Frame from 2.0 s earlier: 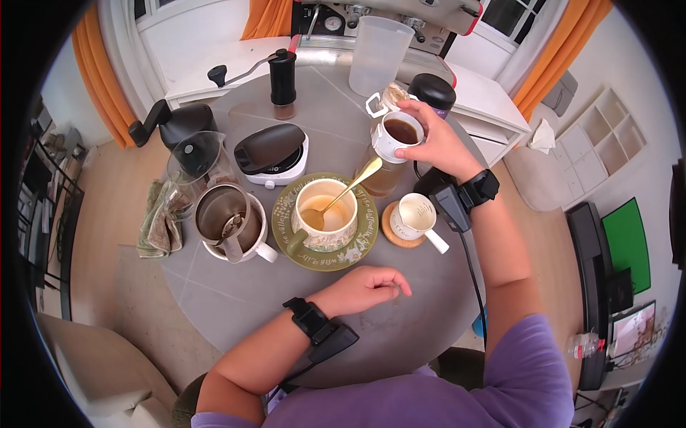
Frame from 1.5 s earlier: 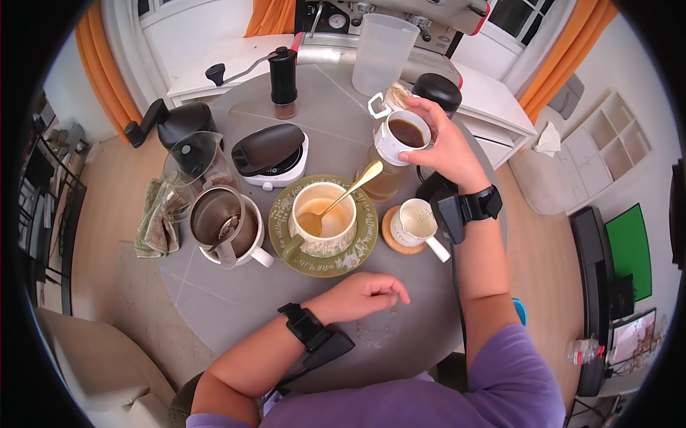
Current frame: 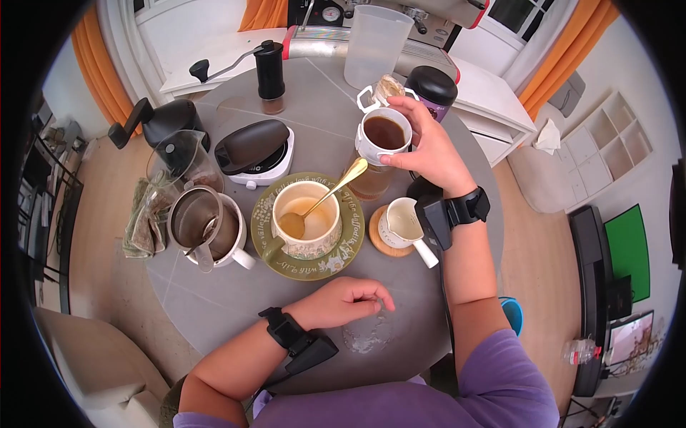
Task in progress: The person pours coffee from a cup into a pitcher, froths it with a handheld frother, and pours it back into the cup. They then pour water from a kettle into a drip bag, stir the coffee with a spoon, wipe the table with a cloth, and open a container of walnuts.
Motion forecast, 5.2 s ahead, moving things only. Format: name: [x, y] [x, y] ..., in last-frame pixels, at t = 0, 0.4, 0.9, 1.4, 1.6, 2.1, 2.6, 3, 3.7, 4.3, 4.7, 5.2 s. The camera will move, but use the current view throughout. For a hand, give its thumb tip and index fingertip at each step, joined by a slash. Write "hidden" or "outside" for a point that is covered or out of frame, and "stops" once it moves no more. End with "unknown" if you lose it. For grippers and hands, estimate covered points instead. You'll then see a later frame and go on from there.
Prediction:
white plastic filter cup: [383, 138] [386, 136] [401, 129] [396, 133] [390, 136] [404, 131] [408, 129] [404, 131] [387, 140] [395, 131] [378, 166] [330, 195]
right hand: [384, 160]/[391, 102] [386, 158]/[394, 101] [400, 145]/[413, 93] [396, 151]/[405, 96] [393, 156]/[398, 101] [403, 149]/[413, 96] [407, 147]/[418, 95] [405, 150]/[415, 95] [388, 159]/[393, 107] [396, 154]/[405, 95] [383, 197]/[389, 114] [339, 222]/[329, 154]

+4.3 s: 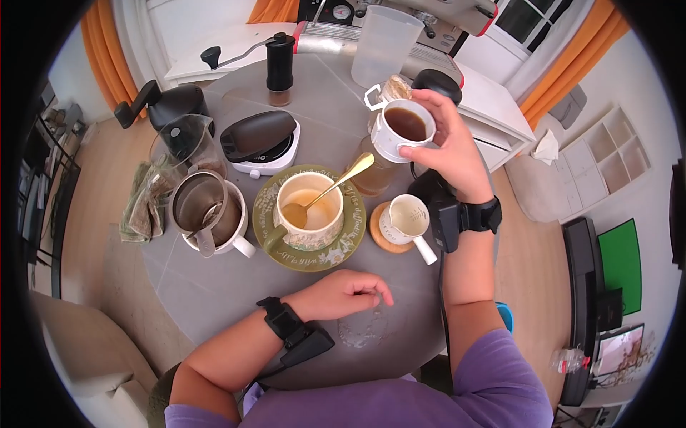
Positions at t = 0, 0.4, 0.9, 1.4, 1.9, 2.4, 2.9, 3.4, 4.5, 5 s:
white plastic filter cup: [403, 128] [390, 159] [342, 184] [333, 183] [324, 186] [318, 169] [316, 196] [394, 127] [402, 127] [393, 136]
right hand: [403, 150]/[415, 94] [391, 189]/[402, 110] [345, 213]/[340, 145] [340, 213]/[324, 156] [352, 198]/[310, 165] [315, 204]/[289, 190] [338, 202]/[290, 177] [395, 163]/[402, 89] [402, 156]/[413, 98] [393, 170]/[409, 95]

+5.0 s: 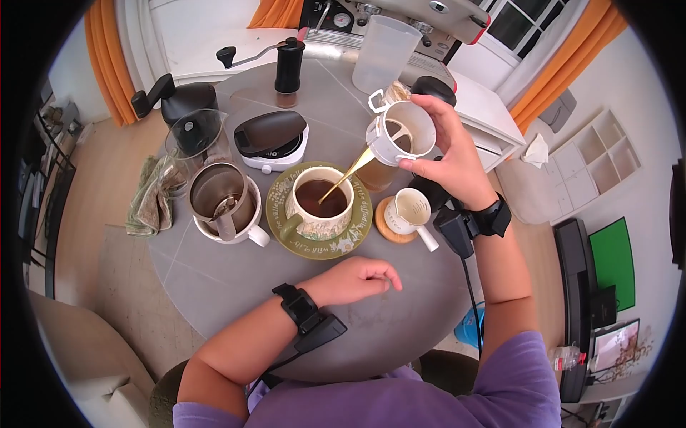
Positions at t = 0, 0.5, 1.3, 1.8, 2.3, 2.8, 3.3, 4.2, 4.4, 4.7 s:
white plastic filter cup: [402, 133] [399, 135] [393, 137] [393, 137] [393, 137] [430, 133] [431, 171] [447, 181] [444, 181] [436, 165]
left hand: [389, 287]/[399, 287] [388, 288]/[398, 289] [389, 287]/[400, 288] [387, 288]/[398, 289] [388, 287]/[399, 288] [390, 288]/[400, 289] [390, 288]/[399, 289] [301, 242]/[292, 217] [299, 234]/[291, 221] [301, 233]/[292, 228]
right hand: [404, 161]/[417, 98] [398, 151]/[407, 108] [466, 175]/[471, 160] [461, 181]/[475, 157] [389, 154]/[398, 108] [426, 154]/[444, 97] [432, 198]/[445, 133] [446, 205]/[460, 146] [443, 206]/[457, 147] [437, 187]/[445, 132]

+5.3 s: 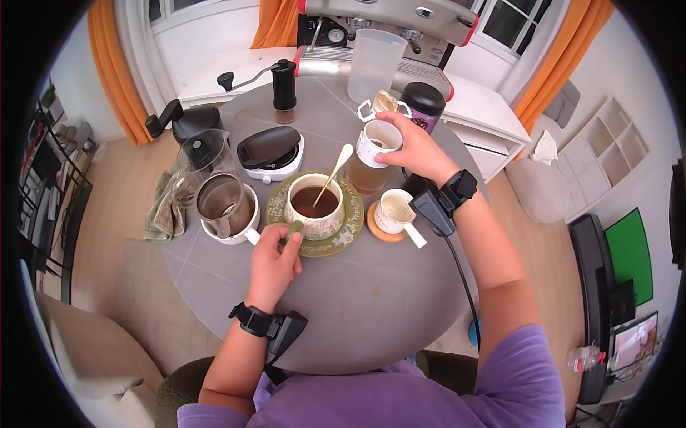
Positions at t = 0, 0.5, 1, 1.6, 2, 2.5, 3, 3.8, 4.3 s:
patterned mug with green handle: [315, 207] [315, 205] [315, 205] [314, 203] [319, 193] [331, 154] [343, 125] [340, 104] [348, 103]
long gold spoon: [333, 174] [333, 174] [333, 174] [334, 188] [353, 194] [374, 137] [383, 103] [424, 80] [425, 116]
left hand: [298, 234]/[297, 237] [298, 230]/[306, 242] [295, 223]/[302, 241] [281, 224]/[290, 239] [276, 210]/[290, 228] [286, 159]/[297, 183] [303, 114]/[308, 139] [310, 83]/[311, 108] [328, 78]/[320, 102]
right hand: [380, 158]/[379, 117] [378, 158]/[373, 117] [354, 157]/[344, 129] [362, 184]/[362, 176] [390, 188]/[394, 182] [408, 133]/[409, 128] [411, 99]/[412, 97] [463, 83]/[458, 84] [458, 113]/[457, 115]

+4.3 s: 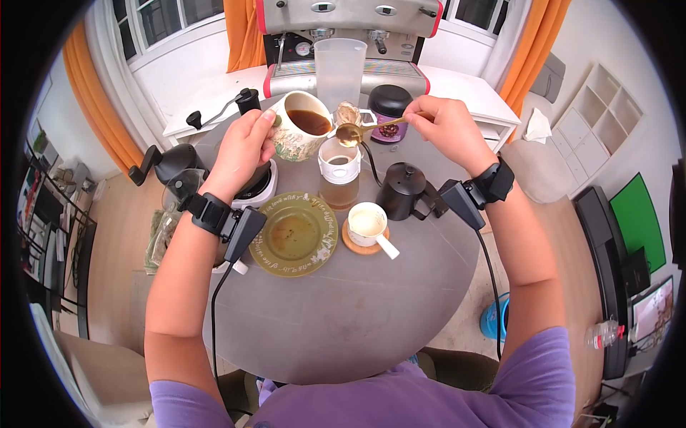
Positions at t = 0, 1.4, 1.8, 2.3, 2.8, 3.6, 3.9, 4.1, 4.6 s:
patterned mug with green handle: [300, 126] [310, 127] [299, 129] [282, 198] [287, 229] stops
long gold spoon: [376, 126] [372, 129] [371, 132] [357, 144] [344, 145] [339, 147] [337, 144] [337, 145] [340, 140]
left hand: [270, 110]/[269, 134] [299, 112]/[282, 128] [270, 119]/[269, 140] [238, 207]/[253, 222] [249, 239]/[261, 254] [257, 244]/[270, 254] [259, 246]/[272, 255] [263, 250]/[270, 252] [279, 280]/[273, 257]
right hand: [411, 116]/[412, 117] [401, 118]/[400, 117] [397, 115]/[394, 115] [368, 129]/[370, 124] [349, 123]/[351, 121] [342, 127]/[346, 124] [342, 125]/[346, 123] stops

